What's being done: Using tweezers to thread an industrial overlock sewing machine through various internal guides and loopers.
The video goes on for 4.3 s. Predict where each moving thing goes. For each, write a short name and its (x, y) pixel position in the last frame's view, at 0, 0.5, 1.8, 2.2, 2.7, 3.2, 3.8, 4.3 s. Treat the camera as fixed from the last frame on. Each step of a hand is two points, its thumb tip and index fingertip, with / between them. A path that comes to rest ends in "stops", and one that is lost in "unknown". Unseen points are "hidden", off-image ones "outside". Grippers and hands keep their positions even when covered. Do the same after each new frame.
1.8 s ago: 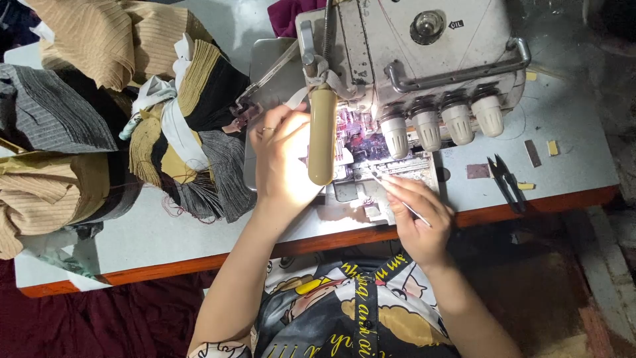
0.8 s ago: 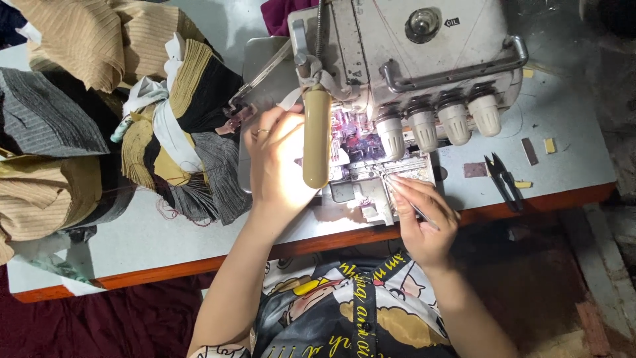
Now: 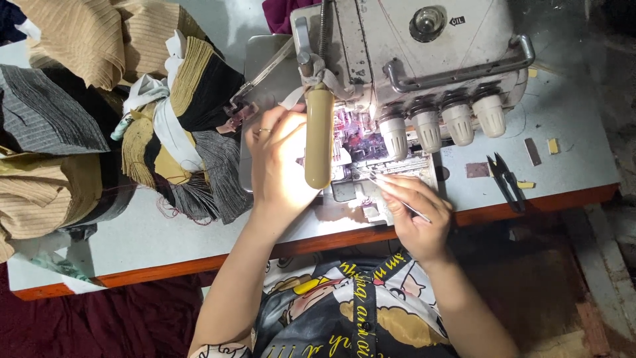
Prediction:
metal tweezers: (397, 197) (397, 187) (409, 185) stops
right hand: (385, 192)/(380, 188) (391, 187)/(389, 182) (404, 182)/(400, 171) (400, 182)/(396, 171) (404, 182)/(401, 172) (406, 183)/(402, 172) stops

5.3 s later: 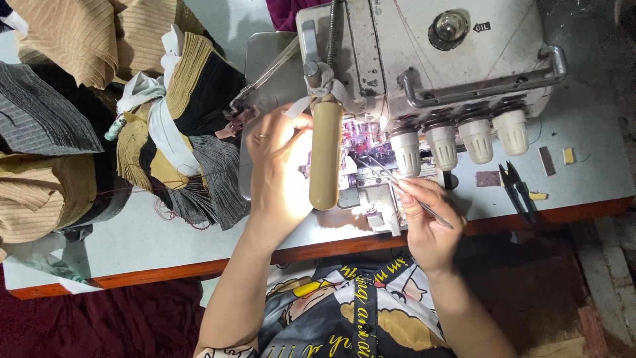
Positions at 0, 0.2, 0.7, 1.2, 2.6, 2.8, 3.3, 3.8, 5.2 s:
metal tweezers: (411, 195) (413, 197) (407, 201) (396, 201) (421, 211) (421, 211) (422, 213) (425, 213) hidden
left hand: (335, 164)/(320, 151) (334, 165)/(321, 152) (338, 166)/(321, 152) (333, 166)/(323, 151) (326, 156)/(314, 142) (329, 166)/(309, 132) (335, 161)/(308, 142) (346, 166)/(317, 147) (327, 151)/(321, 148)
right hand: (401, 194)/(399, 185) (406, 195)/(401, 188) (392, 198)/(390, 195) (386, 204)/(382, 201) (407, 202)/(405, 195) (406, 202)/(404, 195) (406, 202)/(404, 195) (409, 200)/(406, 193) (570, 6)/(563, 38)

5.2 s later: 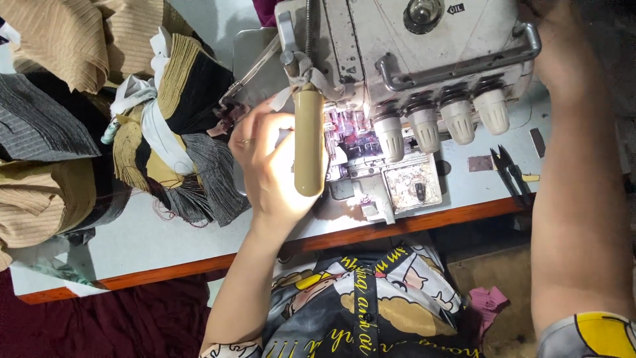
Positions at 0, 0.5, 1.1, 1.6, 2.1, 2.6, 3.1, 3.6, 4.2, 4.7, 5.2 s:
metal tweezers: hidden hidden hidden (426, 189) (397, 178) (409, 183) (418, 186) (429, 160) (437, 190) (398, 188) (418, 184)
left hand: (317, 142)/(311, 140) (319, 141)/(309, 131) (321, 142)/(309, 129) (324, 135)/(309, 123) (322, 141)/(289, 113) (322, 141)/(296, 119) (327, 151)/(293, 123) (351, 152)/(359, 146) (346, 155)/(353, 148) (338, 151)/(344, 144) (336, 153)/(338, 145)

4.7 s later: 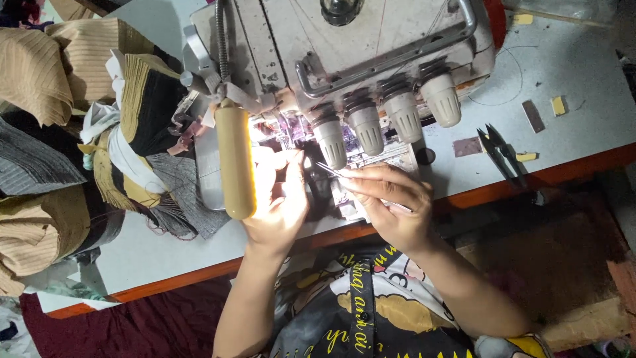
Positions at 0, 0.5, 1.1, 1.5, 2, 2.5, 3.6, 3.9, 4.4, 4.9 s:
metal tweezers: (366, 188) (389, 180) (395, 174) (393, 175) (335, 174) (349, 177) (378, 197) (372, 195) (371, 199) (355, 185)
left hand: (296, 156)/(294, 151) (298, 158)/(291, 151) (289, 175)/(276, 165) (295, 182)/(280, 169) (274, 177)/(253, 166) (300, 170)/(282, 162) (295, 162)/(293, 155) stops
right hand: (356, 187)/(351, 187) (368, 176)/(362, 173) (369, 170)/(367, 161) (367, 173)/(365, 166) (337, 161)/(334, 156) (345, 157)/(351, 144) (354, 184)/(348, 181) (350, 181)/(342, 179) (351, 184)/(342, 184) (340, 179)/(330, 182)

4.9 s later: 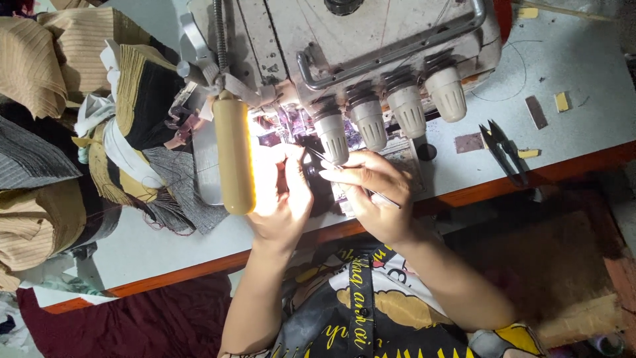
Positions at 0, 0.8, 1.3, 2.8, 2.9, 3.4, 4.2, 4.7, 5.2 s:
metal tweezers: (356, 180) (351, 174) (387, 159) (336, 170) (337, 170) (328, 173) (339, 170) (347, 168) (392, 183)
yellow gooseneck work lamp: (235, 156) (235, 156) (235, 156) (235, 156) (235, 156) (235, 156) (235, 156) (235, 156) (265, 139)
left hand: (292, 160)/(289, 152) (294, 155)/(288, 144) (294, 158)/(285, 148) (296, 173)/(257, 153) (293, 175)/(254, 154) (295, 170)/(252, 148) (299, 171)/(257, 152) (296, 167)/(255, 148) (292, 194)/(274, 187)
right hand: (341, 174)/(331, 176) (350, 168)/(340, 168) (380, 157)/(377, 153) (337, 156)/(351, 141) (337, 157)/(351, 144) (314, 150)/(320, 146) (307, 141)/(320, 144) (323, 153)/(328, 154) (420, 163)/(369, 156)

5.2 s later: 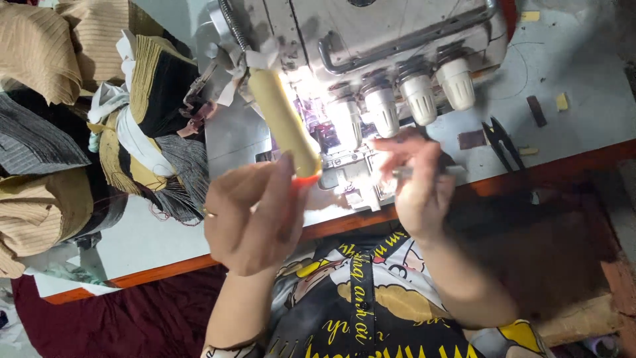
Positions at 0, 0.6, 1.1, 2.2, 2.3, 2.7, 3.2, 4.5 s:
metal tweezers: (399, 173) (394, 160) (402, 151) (339, 154) (340, 156) (371, 170) (421, 192) (385, 186)
yellow gooseneck work lamp: (283, 122) (278, 125) (266, 131) stops
left hand: (305, 178)/(290, 169) (287, 186)/(271, 166) (278, 197)/(242, 190) (269, 157)/(277, 163) (270, 157)/(276, 165) (330, 149)/(320, 134) (320, 133)/(323, 129) (323, 145)/(321, 138)
right hand: (428, 153)/(377, 147) (373, 150)/(374, 143) (378, 147)/(376, 137) (320, 136)/(328, 129) (333, 134)/(337, 130) (348, 155)/(352, 151) (414, 174)/(380, 155) (357, 164)/(352, 167)

